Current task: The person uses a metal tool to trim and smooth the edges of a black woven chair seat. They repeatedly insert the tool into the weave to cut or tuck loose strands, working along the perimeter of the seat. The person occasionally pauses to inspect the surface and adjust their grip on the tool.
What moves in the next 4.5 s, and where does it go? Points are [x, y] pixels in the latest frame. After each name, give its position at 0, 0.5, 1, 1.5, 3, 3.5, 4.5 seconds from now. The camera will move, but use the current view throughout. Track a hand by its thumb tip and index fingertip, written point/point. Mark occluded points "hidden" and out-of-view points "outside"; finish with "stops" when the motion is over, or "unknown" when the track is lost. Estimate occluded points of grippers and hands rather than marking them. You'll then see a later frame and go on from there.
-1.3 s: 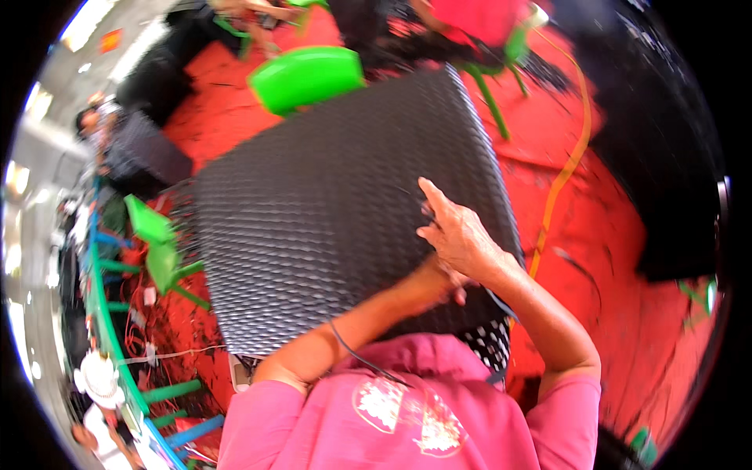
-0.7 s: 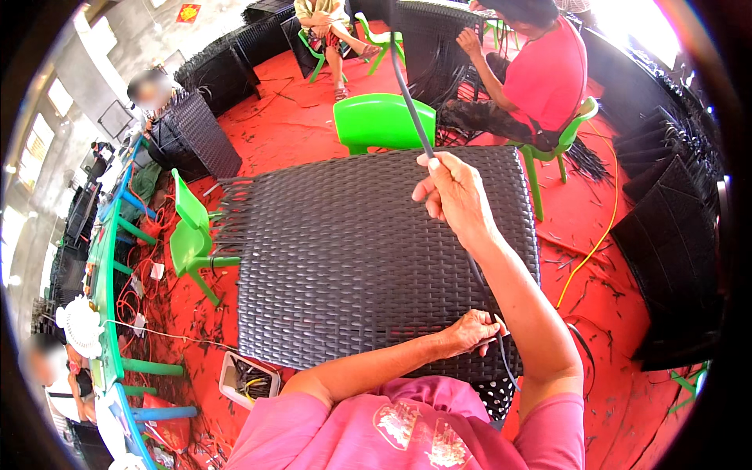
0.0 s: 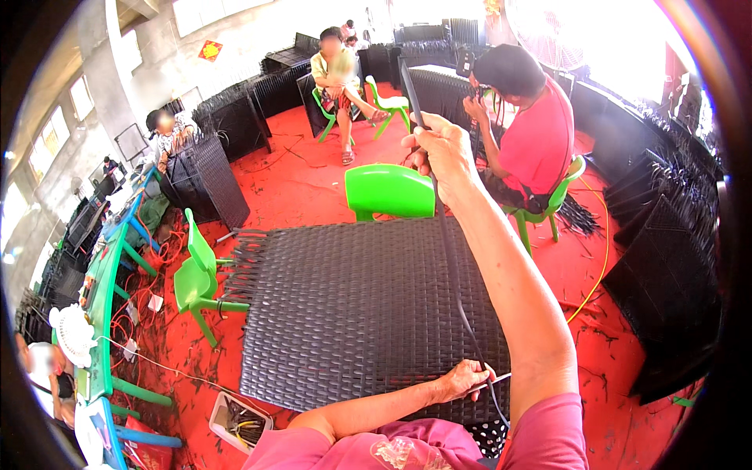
black plastic weaving strand: [452, 268] [464, 305] [617, 361] [534, 378] [536, 369] [532, 370] [543, 364]
left hand: [490, 374]/[494, 381] [493, 373]/[496, 380] [490, 387]/[491, 379] [466, 392]/[468, 387] [469, 369]/[454, 373] [451, 382]/[461, 374] [475, 367]/[473, 367]
right hand: [416, 127]/[405, 121] [452, 136]/[446, 148] unknown

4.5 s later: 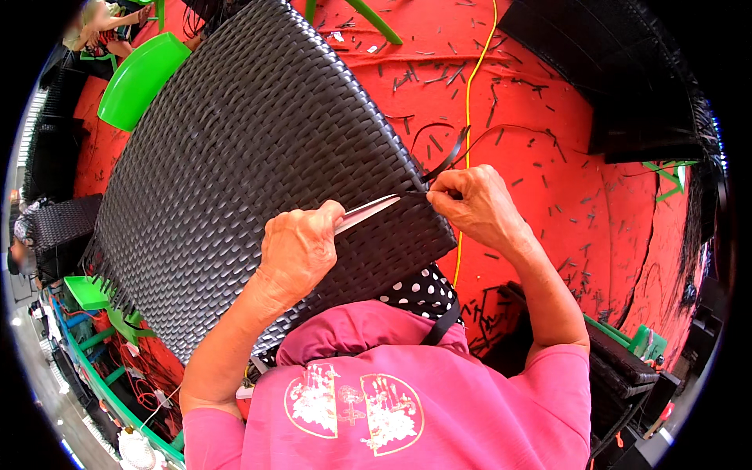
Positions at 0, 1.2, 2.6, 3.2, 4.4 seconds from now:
black plastic weaving strand: [447, 162] [423, 183] [435, 141] [412, 193] [415, 184]
pointed metal weaving tool: [365, 211] [368, 215] [358, 219] [311, 244] [343, 233]
left hand: [335, 217]/[334, 216] [336, 222]/[338, 222] [327, 228]/[329, 227] [275, 260]/[279, 263] [313, 265]/[312, 247]
right hand: [437, 194]/[438, 198] [435, 182]/[443, 179] [414, 189]/[403, 177] [375, 336]/[360, 331] [406, 287]/[412, 280]

